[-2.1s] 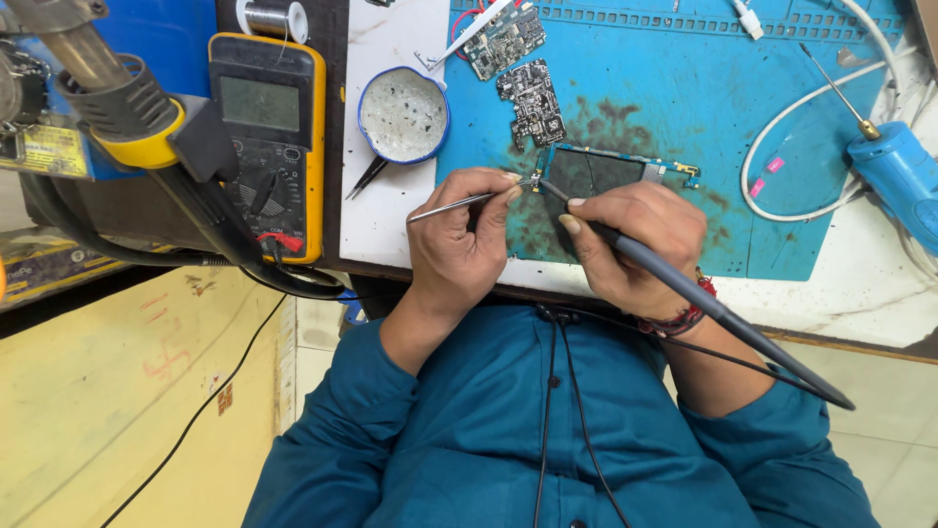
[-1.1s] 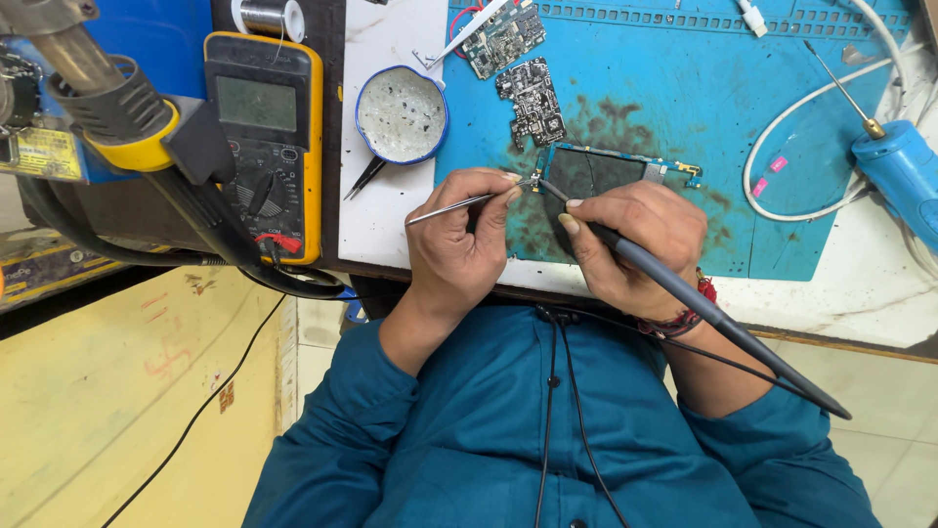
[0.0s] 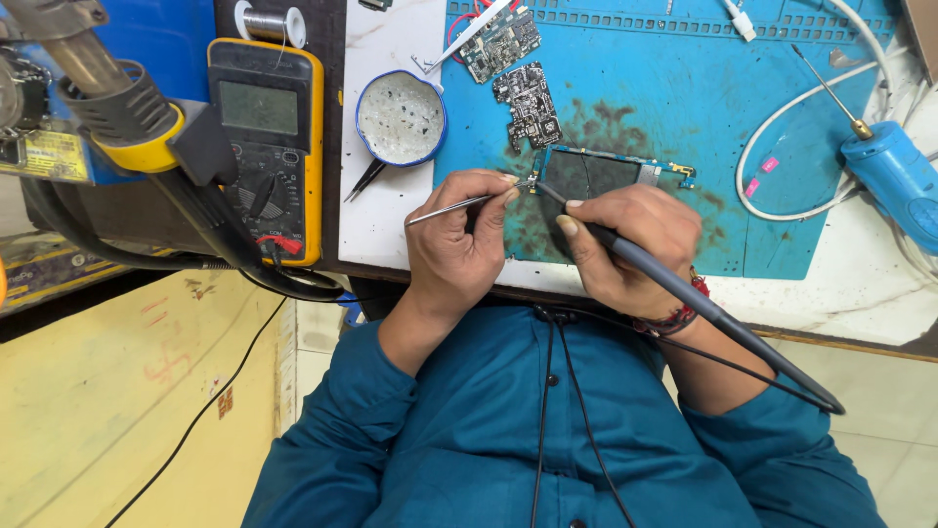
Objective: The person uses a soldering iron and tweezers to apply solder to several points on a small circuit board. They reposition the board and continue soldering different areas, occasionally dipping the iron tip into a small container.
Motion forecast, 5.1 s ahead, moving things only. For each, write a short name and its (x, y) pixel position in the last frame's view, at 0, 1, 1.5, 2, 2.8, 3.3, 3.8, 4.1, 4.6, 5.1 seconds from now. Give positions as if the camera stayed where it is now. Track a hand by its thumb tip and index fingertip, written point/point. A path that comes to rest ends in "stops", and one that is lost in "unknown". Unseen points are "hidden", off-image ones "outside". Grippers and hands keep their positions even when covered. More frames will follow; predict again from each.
grey soldering iron: (642, 260) (676, 170) outside outside stops
silver tweezers: (462, 204) (456, 171) (403, 288) (492, 318) (507, 224) (502, 232) (498, 239) (495, 244) (471, 282) (466, 300)
small black circuit board: (528, 106) (528, 106) (528, 106) (528, 106) (528, 106) (587, 80) (603, 115) stops
left hand: (509, 187)/(500, 180) (505, 168)/(500, 154) (442, 270)/(431, 257) (540, 308)/(520, 295) (532, 243)/(529, 244) (588, 139)/(564, 132) (574, 201)/(533, 213) (530, 240)/(502, 259) (510, 290)/(509, 262) (498, 320)/(516, 290)
right hand: (563, 217)/(580, 211) (596, 117)/(604, 90) outside outside (919, 47)/(921, 2) unknown

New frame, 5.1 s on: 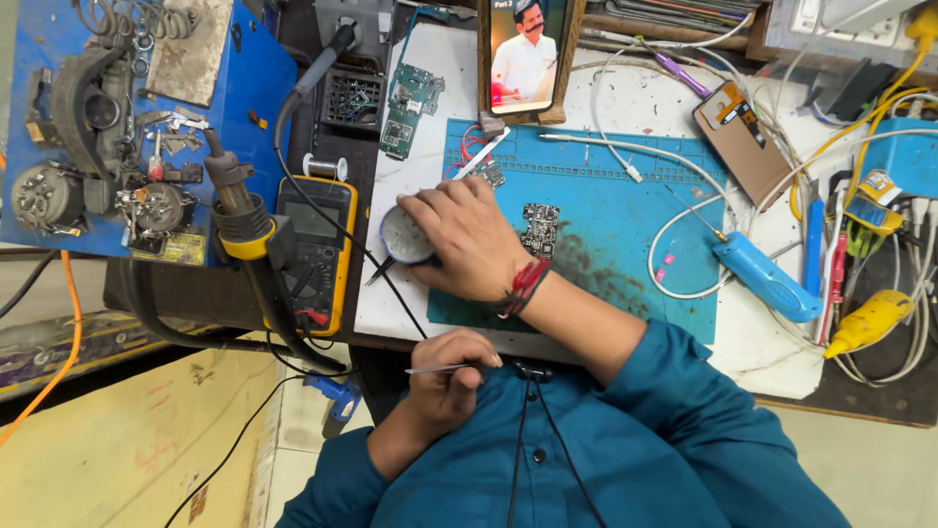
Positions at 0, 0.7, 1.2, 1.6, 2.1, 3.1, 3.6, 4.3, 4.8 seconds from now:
grey soldering iron: (319, 66) (319, 66) (311, 85) (557, 214) (559, 225) (597, 306) (598, 322) (594, 321) (578, 301)
silver tweezers: (447, 367) (447, 325) (441, 388) (348, 379) (448, 325) (478, 282) stops
small black circuit board: (539, 230) (543, 237) (532, 247) (522, 256) (522, 249) stops
round blue tin of flux: (409, 235) (631, 168) stops
left hand: (472, 378)/(487, 361) (484, 328)/(479, 302) (473, 364)/(467, 352) (368, 364)/(350, 356) (470, 306)/(470, 281) (508, 272)/(507, 263) (511, 270)/(506, 263) (503, 268)/(498, 263) (505, 278)/(500, 272)
right hand: (414, 277)/(400, 195) (531, 268)/(548, 211) (327, 128)/(299, 30) (525, 184)/(546, 183) (530, 282)/(540, 234) (570, 288)/(573, 271) (557, 289)/(566, 284) (550, 286)/(557, 281) (545, 270)/(552, 244)

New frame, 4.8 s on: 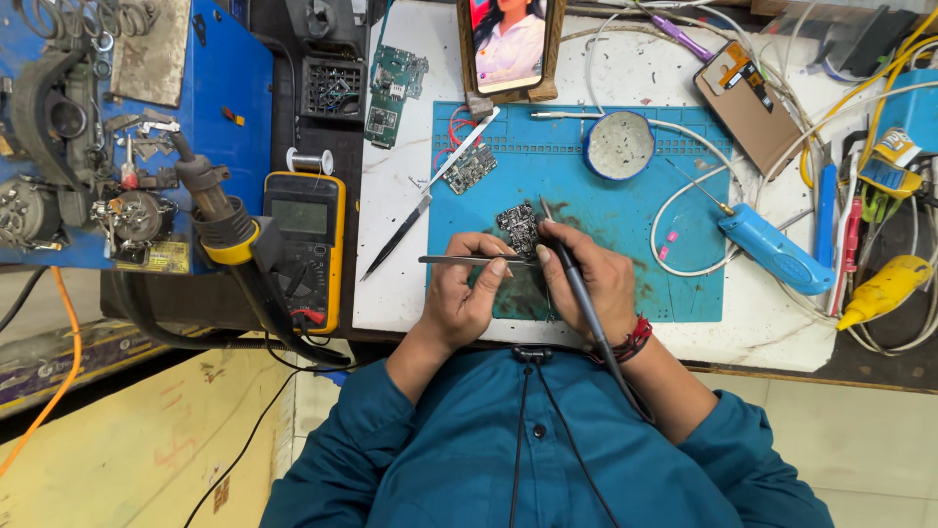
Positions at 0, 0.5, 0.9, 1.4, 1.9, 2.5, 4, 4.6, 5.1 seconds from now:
grey soldering iron: (575, 282) (606, 302) (601, 302) (607, 304) (611, 306) (610, 312) (606, 331) (601, 334) (602, 340)
silver tweezers: (472, 261) (470, 257) (477, 260) (484, 261) (487, 265) (486, 269) (491, 289) (493, 292) (494, 298)
small black circuit board: (519, 229) (534, 295) stops
left hand: (502, 260)/(497, 255) (502, 249)/(495, 245) (508, 251)/(501, 247) (514, 252)/(509, 247) (518, 254)/(512, 250) (517, 260)/(510, 254) (516, 276)/(509, 272) (519, 279)/(514, 274) (520, 285)/(513, 279)
right hand: (542, 250)/(548, 223) (563, 262)/(569, 253) (554, 264)/(561, 255) (561, 265)/(565, 255) (564, 269)/(569, 258) (562, 274)/(567, 264) (563, 295)/(573, 289) (559, 297)/(570, 290) (561, 303)/(572, 297)

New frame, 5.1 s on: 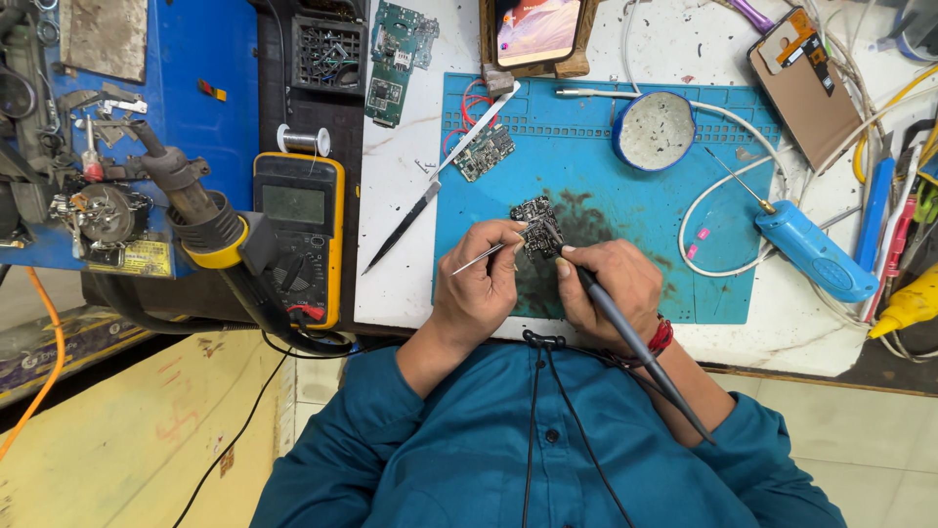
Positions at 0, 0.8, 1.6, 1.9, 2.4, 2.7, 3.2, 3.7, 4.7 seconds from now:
grey soldering iron: (602, 299) (602, 309) (597, 315) (598, 317) (600, 322) (600, 323) (606, 326) (606, 328) (599, 325)
silver tweezers: (488, 252) (481, 262) (482, 267) (484, 270) (487, 275) (486, 275) (485, 272) (482, 273) (474, 271)
left hand: (516, 239)/(509, 233) (509, 250)/(504, 243) (509, 254)/(502, 250) (511, 259)/(506, 252) (513, 262)/(508, 256) (512, 265)/(507, 259) (510, 264)/(505, 260) (508, 265)/(504, 261) (500, 262)/(497, 256)
right hand: (560, 259)/(572, 253) (559, 269)/(571, 264) (555, 275)/(564, 269) (556, 278)/(565, 272) (557, 282)/(568, 274) (558, 284)/(567, 277) (563, 286)/(573, 282) (562, 286)/(571, 280) (554, 284)/(564, 278)

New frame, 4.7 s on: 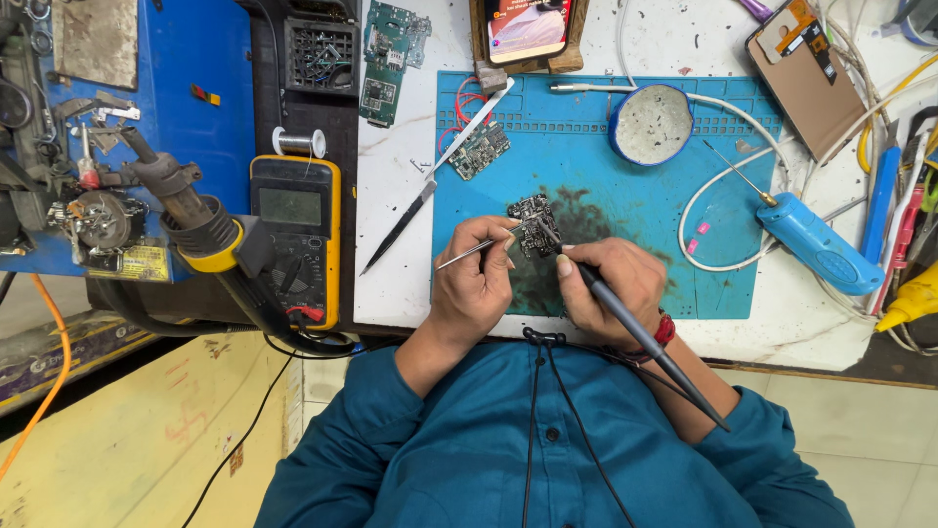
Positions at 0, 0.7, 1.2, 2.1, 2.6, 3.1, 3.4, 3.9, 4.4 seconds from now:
grey soldering iron: (608, 298) (602, 297) (582, 278) (607, 288) stops
silver tweezers: (479, 246) (476, 245) (451, 260) (476, 246) (481, 249) (481, 250) (481, 250) (483, 250) (466, 254)
left hand: (505, 238)/(502, 231) (501, 236)/(498, 229) (477, 241)/(470, 233) (507, 236)/(497, 230) (508, 238)/(498, 232) (508, 239)/(498, 233) (508, 238)/(498, 232) (510, 240)/(500, 234) (501, 239)/(493, 233)
right hand: (562, 257)/(571, 251) (558, 256)/(567, 249) (551, 235)/(556, 215) (565, 249)/(572, 247) (563, 251)/(570, 247) (567, 255)/(574, 253) (562, 254)/(569, 248) (562, 254)/(569, 248) (562, 253)/(580, 242)

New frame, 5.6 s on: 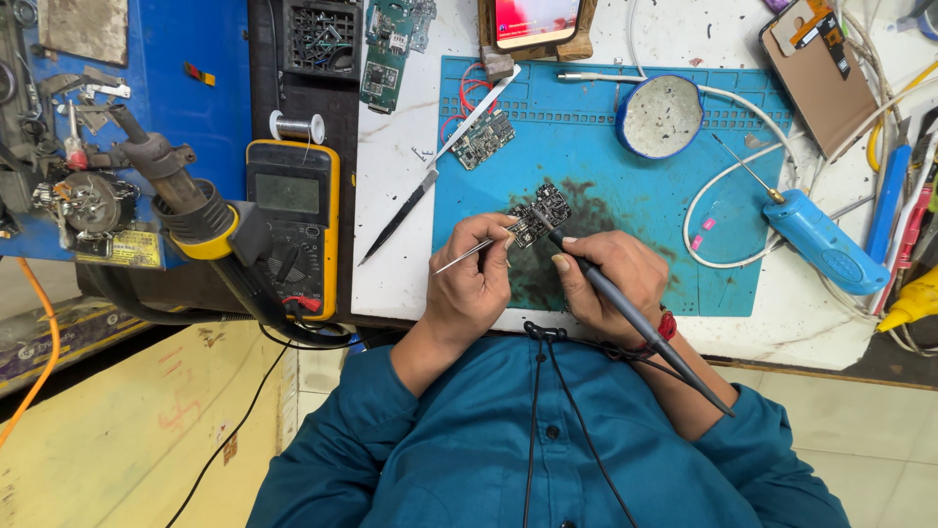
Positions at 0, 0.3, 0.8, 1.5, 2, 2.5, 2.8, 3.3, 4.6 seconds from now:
grey soldering iron: (607, 287) (605, 289) (607, 286) (713, 207) (702, 212) (695, 215) (692, 218) (686, 223) (608, 287)
silver tweezers: (476, 249) (477, 250) (478, 247) (555, 116) (556, 113) (548, 117) (545, 119) (548, 126) (453, 225)
left hand: (506, 234)/(499, 230) (505, 236)/(498, 232) (504, 235)/(499, 228) (591, 119)/(593, 99) (591, 118)/(592, 101) (583, 118)/(587, 108) (582, 122)/(581, 111) (580, 128)/(583, 117) (491, 218)/(488, 212)
right hand: (557, 254)/(571, 245) (556, 256)/(570, 246) (565, 254)/(576, 245) (724, 198)/(711, 173) (706, 193)/(695, 173) (697, 199)/(688, 179) (697, 202)/(686, 182) (690, 205)/(681, 186) (557, 248)/(566, 244)

